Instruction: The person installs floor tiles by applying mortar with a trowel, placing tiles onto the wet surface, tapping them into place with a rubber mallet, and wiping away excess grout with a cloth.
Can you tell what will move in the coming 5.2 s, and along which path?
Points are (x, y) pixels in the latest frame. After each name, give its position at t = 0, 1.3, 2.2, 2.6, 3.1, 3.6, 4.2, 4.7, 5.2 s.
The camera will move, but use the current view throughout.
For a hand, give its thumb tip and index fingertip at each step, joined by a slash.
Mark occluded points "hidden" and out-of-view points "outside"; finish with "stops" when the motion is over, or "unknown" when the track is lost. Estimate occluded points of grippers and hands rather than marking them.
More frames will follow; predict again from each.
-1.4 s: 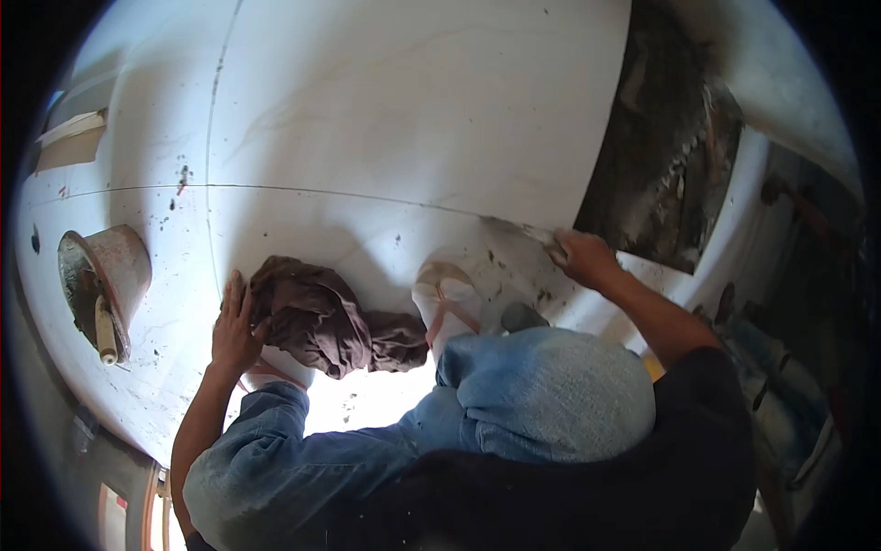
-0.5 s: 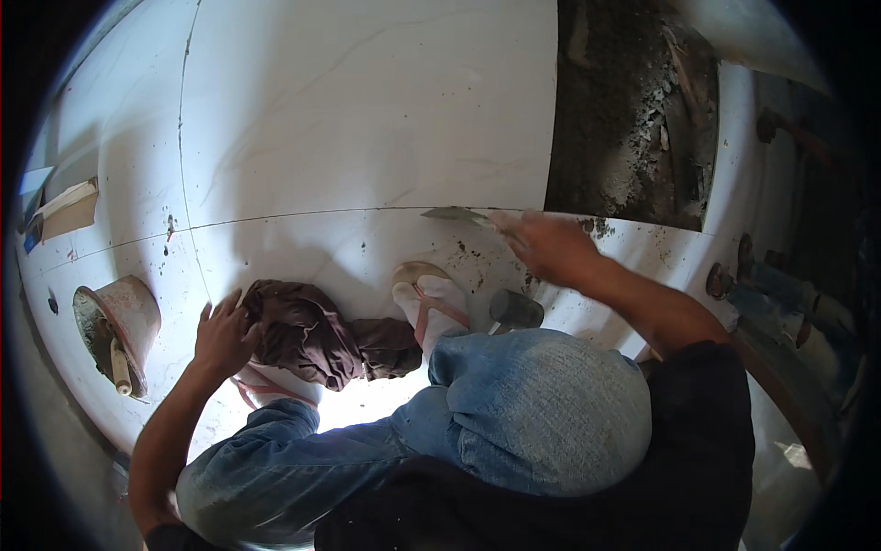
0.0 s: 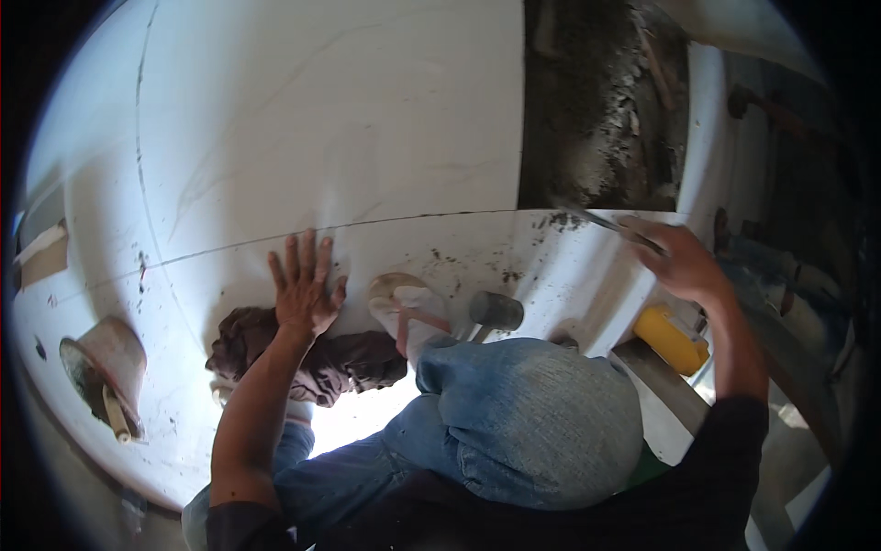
metal putty knife: (606, 225) (607, 273) (607, 273) (607, 273) (607, 273) (607, 273) (607, 273) (607, 273) (593, 265)
rubber mallet with wooden handle: (494, 313) (505, 312) (457, 211) (475, 146) (461, 27) (623, 182) (504, 322) (505, 332) (505, 332)
left hand: (342, 278)/(328, 235) (307, 221)/(268, 191) (380, 87)/(362, 41) (371, 71)/(356, 29) (356, 65)/(341, 24) (371, 55)/(368, 16) (510, 182)/(507, 170) (505, 181)/(514, 171) (346, 261)/(345, 220)
right hand: (629, 250)/(620, 229) (512, 293)/(531, 291) (481, 215)/(482, 170) (476, 131)/(496, 117) (463, 101)/(485, 100) (588, 210)/(568, 226) (466, 343)/(477, 344) (506, 337)/(514, 337) (567, 263)/(573, 250)

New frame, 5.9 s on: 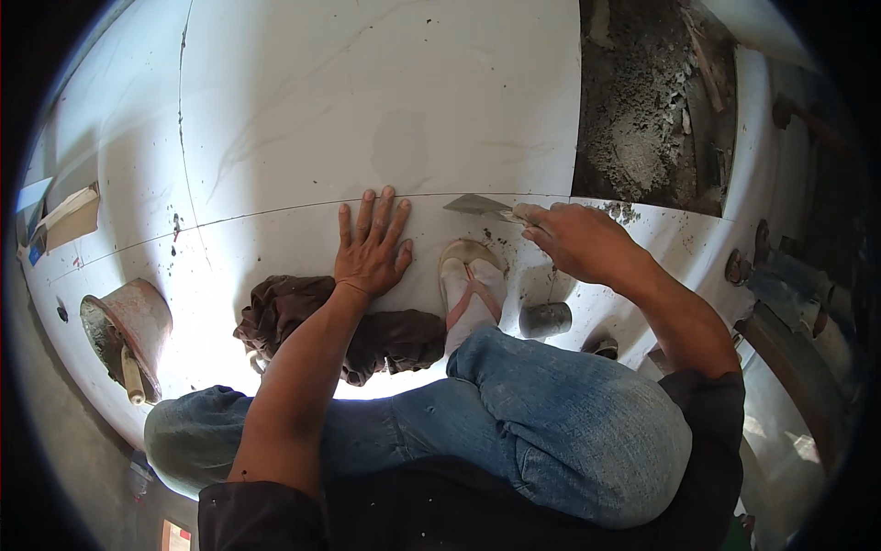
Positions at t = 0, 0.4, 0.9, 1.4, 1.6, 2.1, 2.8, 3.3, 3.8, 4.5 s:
metal putty knife: (489, 208) (468, 204) (460, 204) (467, 198) (466, 198) (474, 196) (484, 204) (485, 204) (613, 226) (630, 296)
right hand: (531, 232)/(531, 216) (514, 224)/(513, 207) (511, 220)/(514, 208) (510, 204)/(508, 188) (510, 211)/(509, 198) (509, 198)/(509, 186) (501, 229)/(500, 217) (495, 226)/(496, 219) (592, 231)/(586, 216) (593, 322)/(616, 324)

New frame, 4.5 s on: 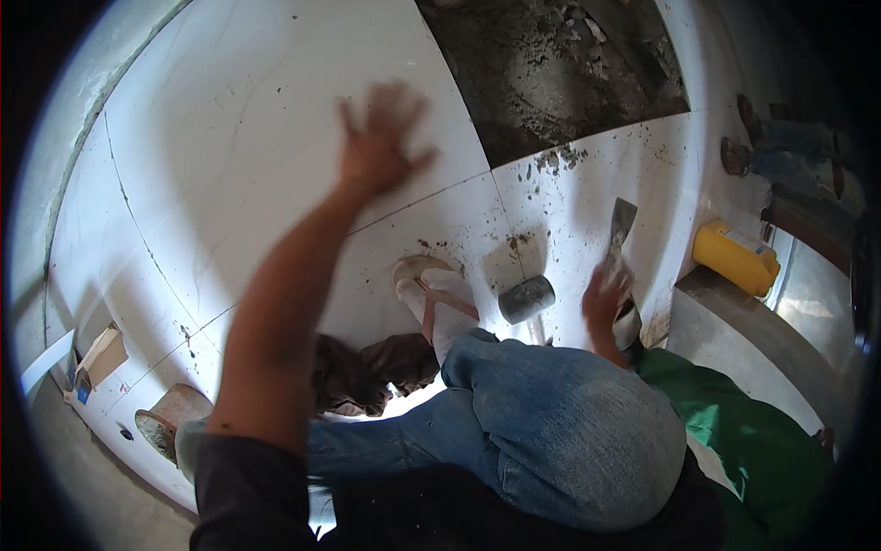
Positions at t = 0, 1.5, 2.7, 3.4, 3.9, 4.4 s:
metal putty knife: (618, 237) (601, 260) (601, 260) (601, 260) hidden hidden
rubber mallet with wooden handle: (527, 302) (356, 98) (501, 33) (523, 283) (523, 283) hidden
left hand: (418, 148)/(409, 101) (340, 199)/(305, 166) (437, 199)/(426, 157) (300, 190)/(262, 181) (356, 446)/(302, 434) (498, 498)/(491, 492)
right hand: (593, 278)/(619, 270) (428, 115)/(446, 105) (520, 122)/(536, 139) (597, 247)/(619, 238) (611, 234)/(621, 230) (599, 229)/(610, 222)

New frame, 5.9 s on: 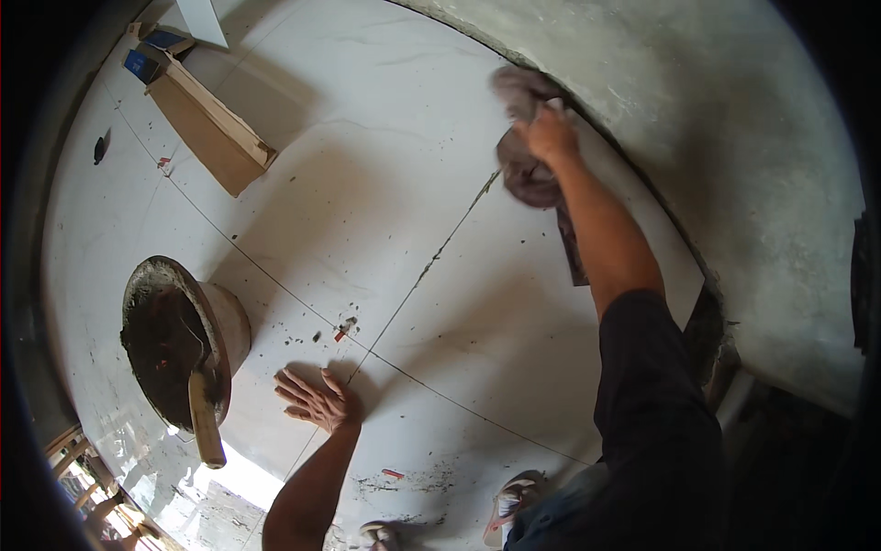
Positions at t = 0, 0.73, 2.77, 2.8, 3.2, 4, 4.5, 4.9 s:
dark brown cloth: (531, 149) (511, 210) (412, 401) (411, 392) (313, 495) (315, 476) stops
right hand: (511, 125)/(536, 107) (523, 190)/(533, 173) (407, 412)/(422, 391) (399, 410)/(417, 390) (338, 495)/(333, 470) (395, 503)/(394, 491) (383, 498)/(376, 488) (397, 496)/(395, 487)

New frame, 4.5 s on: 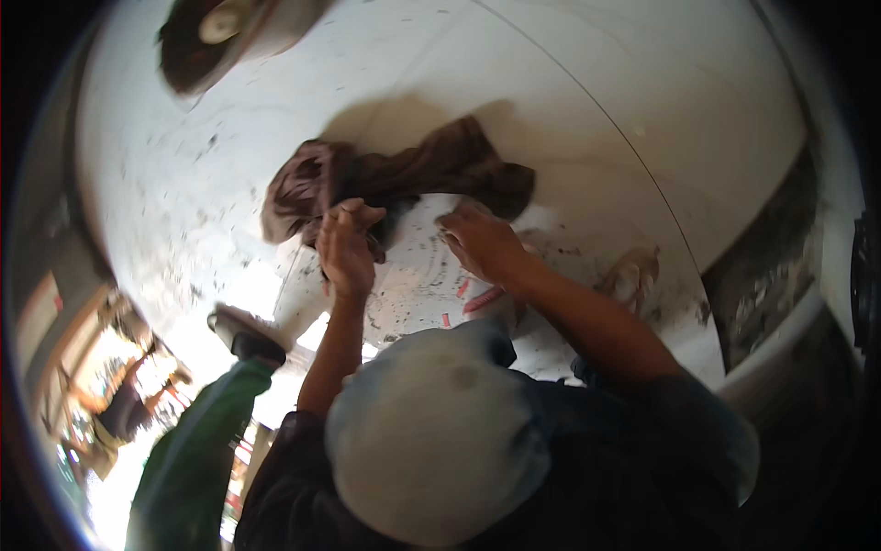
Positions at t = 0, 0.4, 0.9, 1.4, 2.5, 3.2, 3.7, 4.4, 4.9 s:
small red tile spacer: (326, 286) (326, 286) (330, 298) (452, 228) outside hidden hidden hidden hidden
small red tile spacer: (446, 321) (446, 321) (446, 321) (446, 321) (446, 321) (446, 321) (439, 291) (673, 65) (642, 22)
left hand: (346, 217)/(364, 210) (343, 316)/(333, 316) (349, 300)/(343, 303) (461, 233)/(453, 233) (442, 322)/(427, 318) (424, 341)/(416, 341) (429, 328)/(420, 325) (479, 279)/(472, 270) (463, 295)/(460, 290)
right hand: (449, 242)/(443, 226) (470, 242)/(470, 231) (406, 273)/(406, 257) (460, 224)/(459, 218) (505, 1)/(501, 1) (469, 230)/(460, 221) (444, 303)/(447, 298) (671, 66)/(674, 66) (646, 23)/(642, 24)

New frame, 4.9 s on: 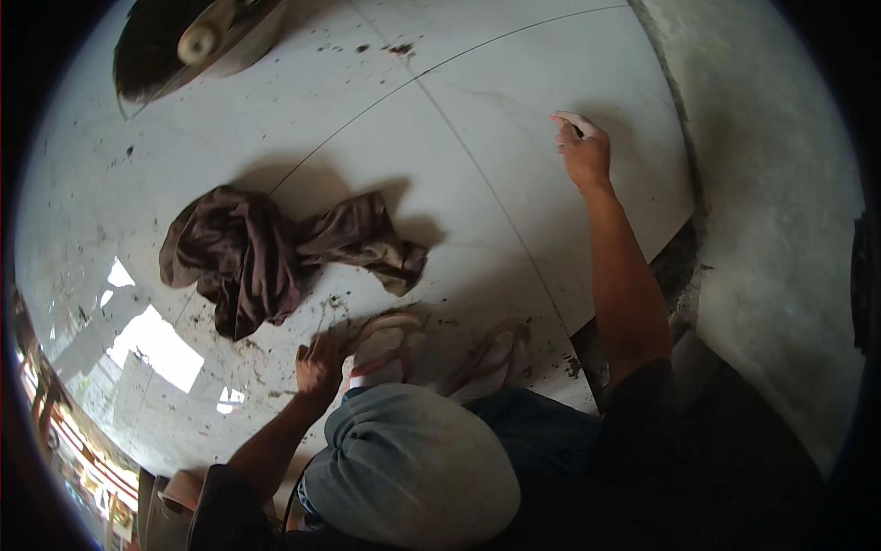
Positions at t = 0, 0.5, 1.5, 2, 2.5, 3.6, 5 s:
small red tile spacer: (557, 118) (598, 40) (631, 22) (633, 21) (626, 24) (631, 21) hidden
left hand: (346, 355)/(343, 349) (346, 107)/(336, 109) (356, 87)/(352, 88) stops
right hand: (561, 120)/(557, 119) (603, 46)/(601, 43) (630, 20)/(634, 20) (632, 19)/(635, 20) (634, 17)/(635, 23) (632, 18)/(631, 31) (628, 16)/(625, 33)

